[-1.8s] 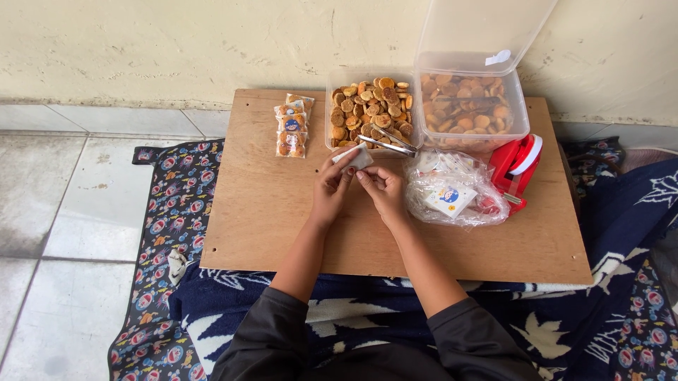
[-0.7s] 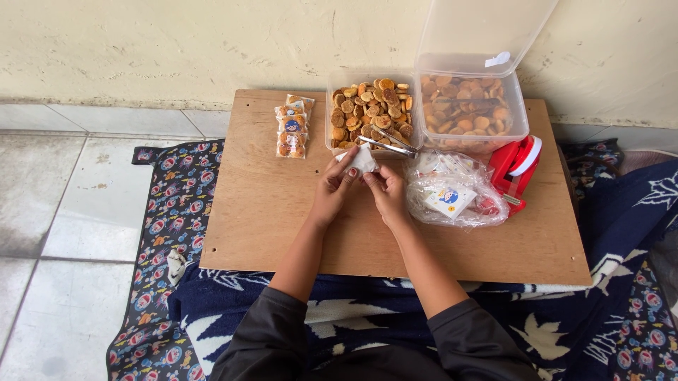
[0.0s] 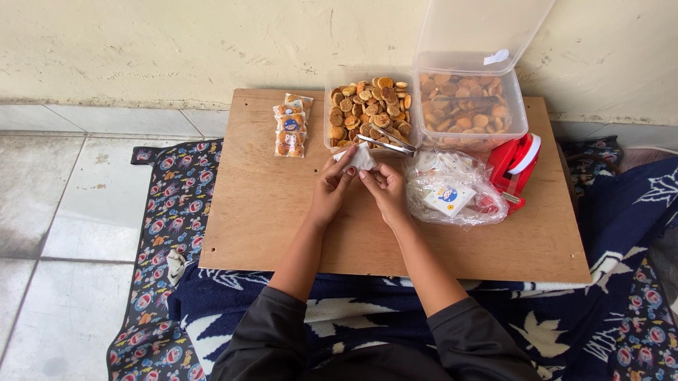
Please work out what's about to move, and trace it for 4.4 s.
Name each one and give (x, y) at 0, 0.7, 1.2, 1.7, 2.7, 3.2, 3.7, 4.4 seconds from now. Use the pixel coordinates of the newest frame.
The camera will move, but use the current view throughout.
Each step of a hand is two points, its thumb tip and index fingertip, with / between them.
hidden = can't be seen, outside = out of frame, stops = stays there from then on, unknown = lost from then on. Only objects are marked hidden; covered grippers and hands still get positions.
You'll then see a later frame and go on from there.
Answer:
small filled cookie packet: (356, 159) (361, 164) (367, 170) (369, 170) (369, 170) (369, 171) (368, 170) (363, 166)
left hand: (354, 171)/(351, 147) (367, 179)/(362, 153) (368, 186)/(366, 161) (374, 186)/(374, 159) (370, 185)/(369, 160) stops
right hand: (359, 170)/(364, 171) (363, 179)/(367, 181) (388, 196)/(386, 199) (442, 201)/(458, 182) (520, 174)/(519, 176) (503, 198)/(503, 203) (496, 201)/(500, 207) (376, 179)/(377, 180)

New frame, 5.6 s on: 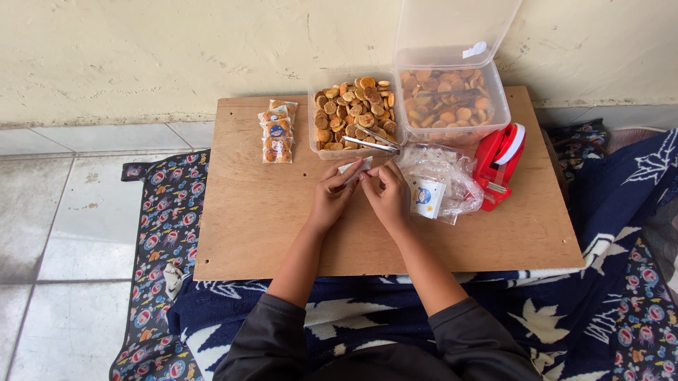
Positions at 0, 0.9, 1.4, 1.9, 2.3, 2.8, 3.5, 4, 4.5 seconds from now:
right hand: (362, 175)/(368, 179) (361, 172)/(374, 158) (366, 172)/(372, 160) (361, 172)/(370, 162) (360, 172)/(374, 163) stops

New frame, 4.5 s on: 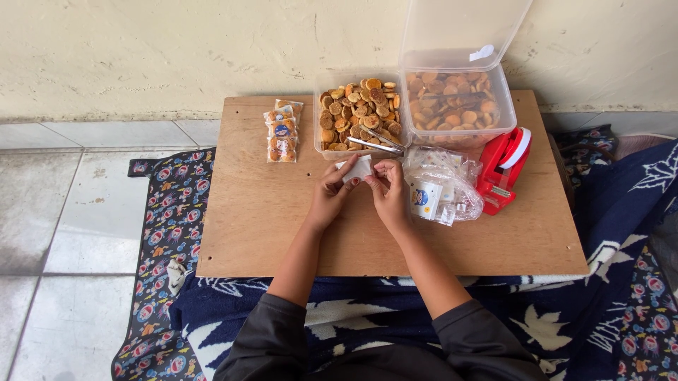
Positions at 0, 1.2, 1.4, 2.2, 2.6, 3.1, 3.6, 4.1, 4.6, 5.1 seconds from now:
small filled cookie packet: (356, 167) (355, 167) (358, 169) (359, 165) (369, 170) (361, 172) (361, 175) (357, 173) (349, 166) (290, 161)
left hand: (359, 182)/(355, 155) (357, 181)/(351, 153) (360, 184)/(357, 157) (351, 180)/(336, 141) (345, 181)/(344, 148) (357, 182)/(328, 146) (361, 181)/(351, 166) (354, 181)/(342, 159) (345, 178)/(335, 166) (296, 167)/(287, 156)
right hand: (366, 175)/(379, 166) (374, 171)/(376, 169) (366, 172)/(377, 165) (357, 178)/(363, 172) (364, 179)/(373, 174) (370, 177)/(372, 160) (370, 177)/(374, 173) (377, 171)/(381, 162) (355, 176)/(369, 165) (308, 176)/(302, 169)

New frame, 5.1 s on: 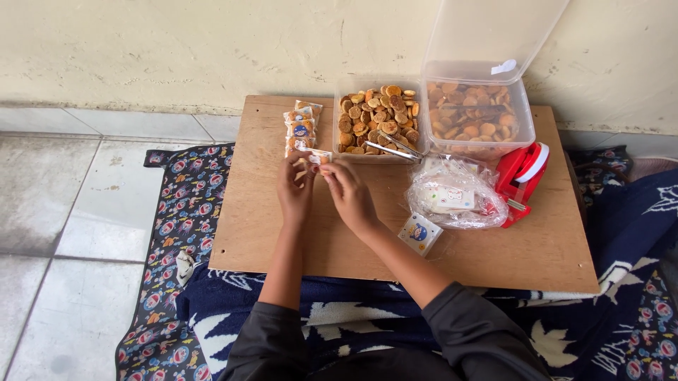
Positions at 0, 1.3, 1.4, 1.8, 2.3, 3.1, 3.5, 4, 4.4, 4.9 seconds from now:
small filled cookie packet: (315, 158) (291, 151) (291, 151) (292, 148) (294, 146) (293, 156) stops
small printed plastic pouch: (420, 233) (420, 233) (420, 233) (420, 233) (420, 233) (420, 233) (420, 233) (417, 219) (406, 192) (401, 180)
left hand: (316, 165)/(308, 154) (288, 165)/(275, 137) (288, 164)/(276, 137) (290, 157)/(278, 134) (288, 157)/(278, 135) (297, 157)/(289, 135) (374, 200)/(373, 203) (405, 224)/(404, 205) (399, 190)/(395, 186) (395, 189)/(381, 167)
right hand: (327, 175)/(322, 167) (297, 169)/(293, 148) (296, 169)/(293, 146) (299, 167)/(292, 141) (296, 169)/(290, 142) (314, 176)/(314, 150) (384, 201)/(387, 191) (420, 218)/(422, 199) (417, 192)/(429, 184) (414, 173)/(425, 161)

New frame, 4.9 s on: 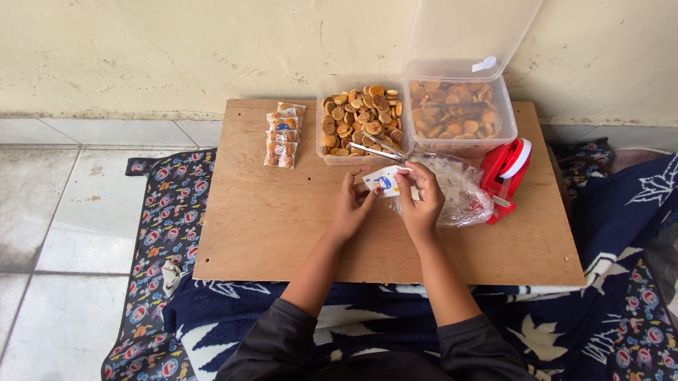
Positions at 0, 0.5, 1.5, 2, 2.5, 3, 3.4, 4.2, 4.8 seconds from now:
small printed plastic pouch: (385, 182) (379, 189) (367, 195) (360, 193) (352, 190) stops
metal tongs: (378, 147) (378, 147) (378, 147) (370, 142) (355, 134) stops
left hand: (380, 190)/(366, 169) (374, 185)/(370, 174) (368, 191)/(369, 198) (360, 187)/(365, 186) (358, 186)/(357, 186) (362, 187)/(359, 188) (350, 183)/(351, 183) stops
right hand: (397, 174)/(408, 161) (392, 175)/(402, 163) (388, 162)/(405, 143) (368, 142)/(378, 133) (359, 128)/(363, 125) (349, 133)/(352, 128) stops

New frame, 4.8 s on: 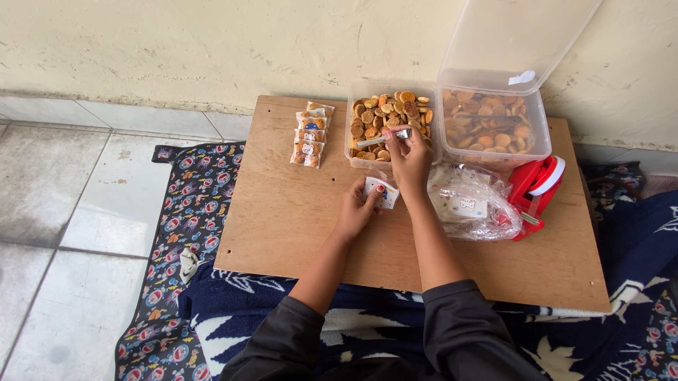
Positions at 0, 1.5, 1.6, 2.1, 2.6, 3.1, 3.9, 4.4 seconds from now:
metal tongs: (382, 139) (406, 140) (416, 141) (422, 162) (418, 166) (414, 170) (412, 172) (408, 171)
small round cookie: hidden (374, 135) (384, 138) (390, 163) (383, 173) (380, 180) (379, 188) (374, 189)
left hand: (381, 189)/(379, 185) (378, 184)/(378, 180) (382, 189)/(378, 180) (380, 187)/(378, 178) (378, 184)/(376, 177) (381, 188)/(379, 177) (385, 192)/(379, 175) (385, 192)/(378, 171)
right hand: (388, 132)/(392, 130) (420, 132)/(420, 130) (433, 135)/(434, 135) (442, 156)/(440, 156) (434, 157)/(432, 157) (420, 164)/(423, 162) stops

